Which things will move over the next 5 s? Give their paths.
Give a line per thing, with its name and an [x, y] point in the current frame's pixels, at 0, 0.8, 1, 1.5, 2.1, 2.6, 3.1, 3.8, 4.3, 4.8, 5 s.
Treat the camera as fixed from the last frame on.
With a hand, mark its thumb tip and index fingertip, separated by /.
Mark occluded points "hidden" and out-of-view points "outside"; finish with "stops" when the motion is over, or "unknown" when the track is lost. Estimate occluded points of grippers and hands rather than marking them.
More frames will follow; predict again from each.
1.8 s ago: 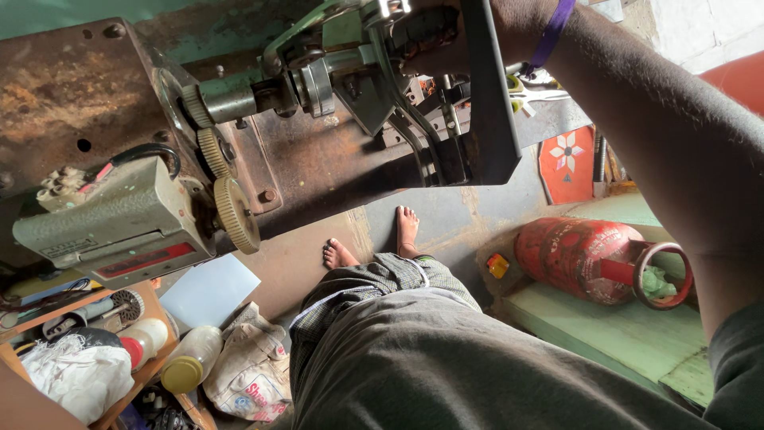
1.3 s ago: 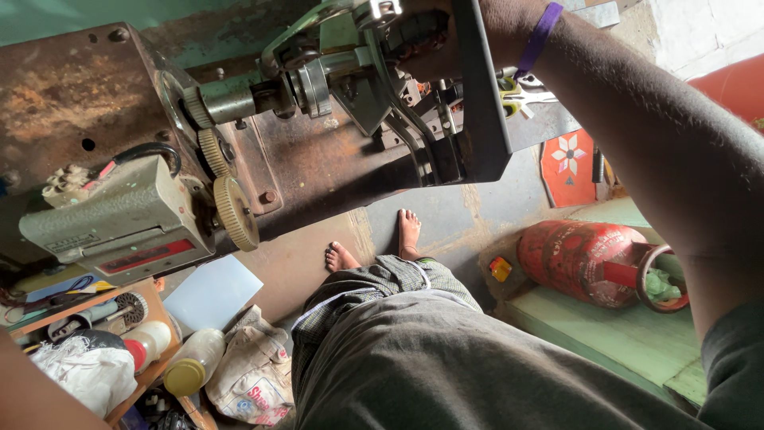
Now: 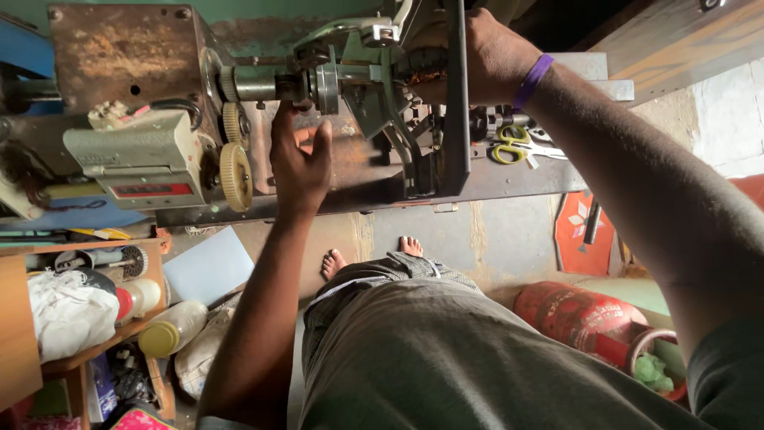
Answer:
metal winding flyer arm: [296, 84] [311, 98] [299, 70] [309, 81] [283, 68] stops
left hand: [328, 127]/[292, 95] [315, 204]/[327, 224] [323, 153]/[293, 133] [354, 200]/[348, 228] [331, 266]/[322, 282] [252, 270]/[252, 268] [160, 247]/[162, 241] outside outside outside outside
right hand: [417, 91]/[411, 61] [416, 97]/[403, 54] [419, 93]/[409, 51] [422, 90]/[413, 53] [429, 86]/[415, 39] [369, 248]/[349, 243] [316, 169]/[315, 120] [347, 39]/[340, 30] [379, 59]/[370, 45] [349, 62]/[348, 63] [359, 57]/[351, 45]

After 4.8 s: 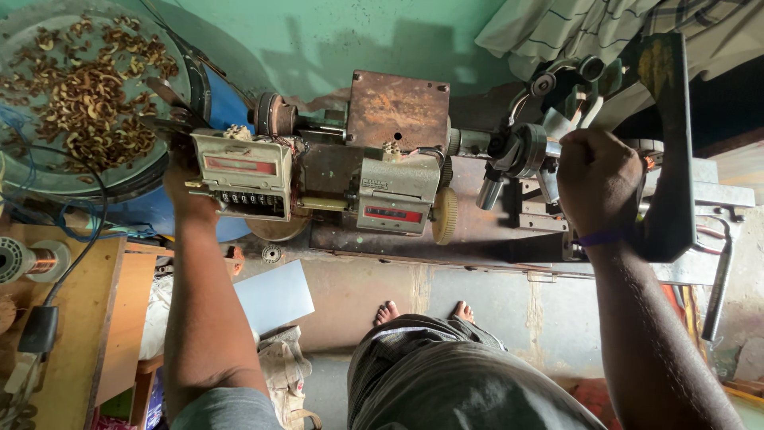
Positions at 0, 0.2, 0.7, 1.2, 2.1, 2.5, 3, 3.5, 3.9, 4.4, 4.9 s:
left hand: [174, 140]/[197, 128] [177, 143]/[197, 133] [166, 155]/[175, 164] [172, 165]/[175, 163] [143, 146]/[160, 121] [149, 143]/[170, 120] [156, 151]/[174, 134] [253, 270]/[265, 274] [347, 290]/[355, 295] [183, 219]/[196, 221] [173, 129]/[194, 134]
right hand: [574, 142]/[565, 141] [583, 139]/[571, 128] [571, 127]/[562, 133] [577, 137]/[563, 130] [578, 126]/[582, 105] [586, 122]/[571, 121] [585, 123]/[574, 113] [495, 235]/[492, 219] [456, 234]/[458, 218] [472, 221]/[480, 201] [487, 220]/[495, 199]

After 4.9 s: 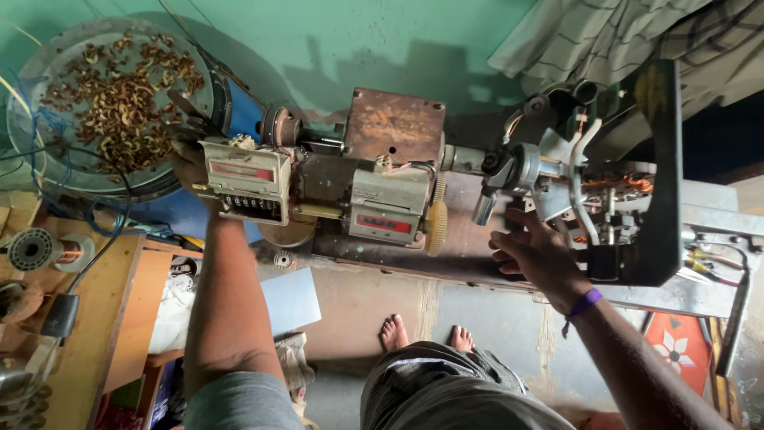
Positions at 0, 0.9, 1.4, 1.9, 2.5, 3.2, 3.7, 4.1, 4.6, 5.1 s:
metal winding flyer arm: [499, 155] [527, 149] [576, 155] [548, 182] [533, 157] [516, 170] stops
left hand: [205, 138]/[224, 143] [229, 149]/[238, 153] [304, 254]/[310, 258] [484, 287]/[500, 281] [494, 281]/[490, 273] [507, 274]/[497, 269] [510, 273]/[498, 269] [501, 275]/[449, 283] [511, 274]/[452, 283] [514, 278]/[453, 288]
right hand: [496, 238]/[506, 217] [483, 217]/[480, 215] [497, 212]/[490, 228] [498, 248]/[503, 241] [480, 218]/[493, 217] [676, 164]/[639, 153] [628, 173]/[601, 165] [623, 168]/[594, 158] [629, 165]/[605, 163] [637, 175]/[607, 169]

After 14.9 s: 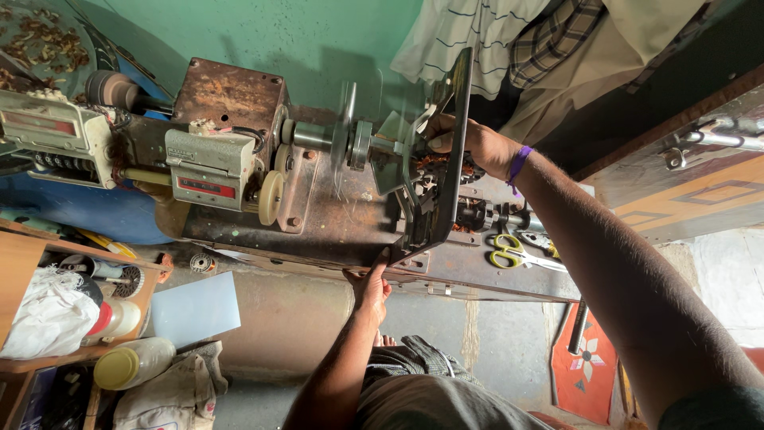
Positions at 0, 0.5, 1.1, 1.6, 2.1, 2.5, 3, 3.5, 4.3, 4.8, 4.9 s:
yellow-handled scissors: [521, 254] [521, 254] [521, 254] [521, 254] [521, 254] [521, 254] [521, 254] [515, 261] [509, 242] [513, 235] [513, 235]
left hand: [386, 261]/[344, 270] [385, 262]/[344, 269] [385, 261]/[344, 270] [386, 259]/[344, 270] [387, 259]/[345, 269] [383, 260]/[383, 262] [378, 261]/[371, 265] [379, 261]/[377, 266] [384, 265]/[382, 269] [381, 266]/[380, 275] [383, 273]/[381, 282]
right hand: [436, 143]/[425, 143] [435, 143]/[424, 143] [435, 142]/[424, 142] [434, 142]/[423, 141] [436, 143]/[428, 144] [436, 143]/[425, 137] [548, 262]/[540, 246] [548, 272]/[543, 262] [544, 252]/[536, 241] [557, 298]/[588, 286] [555, 308]/[590, 311]

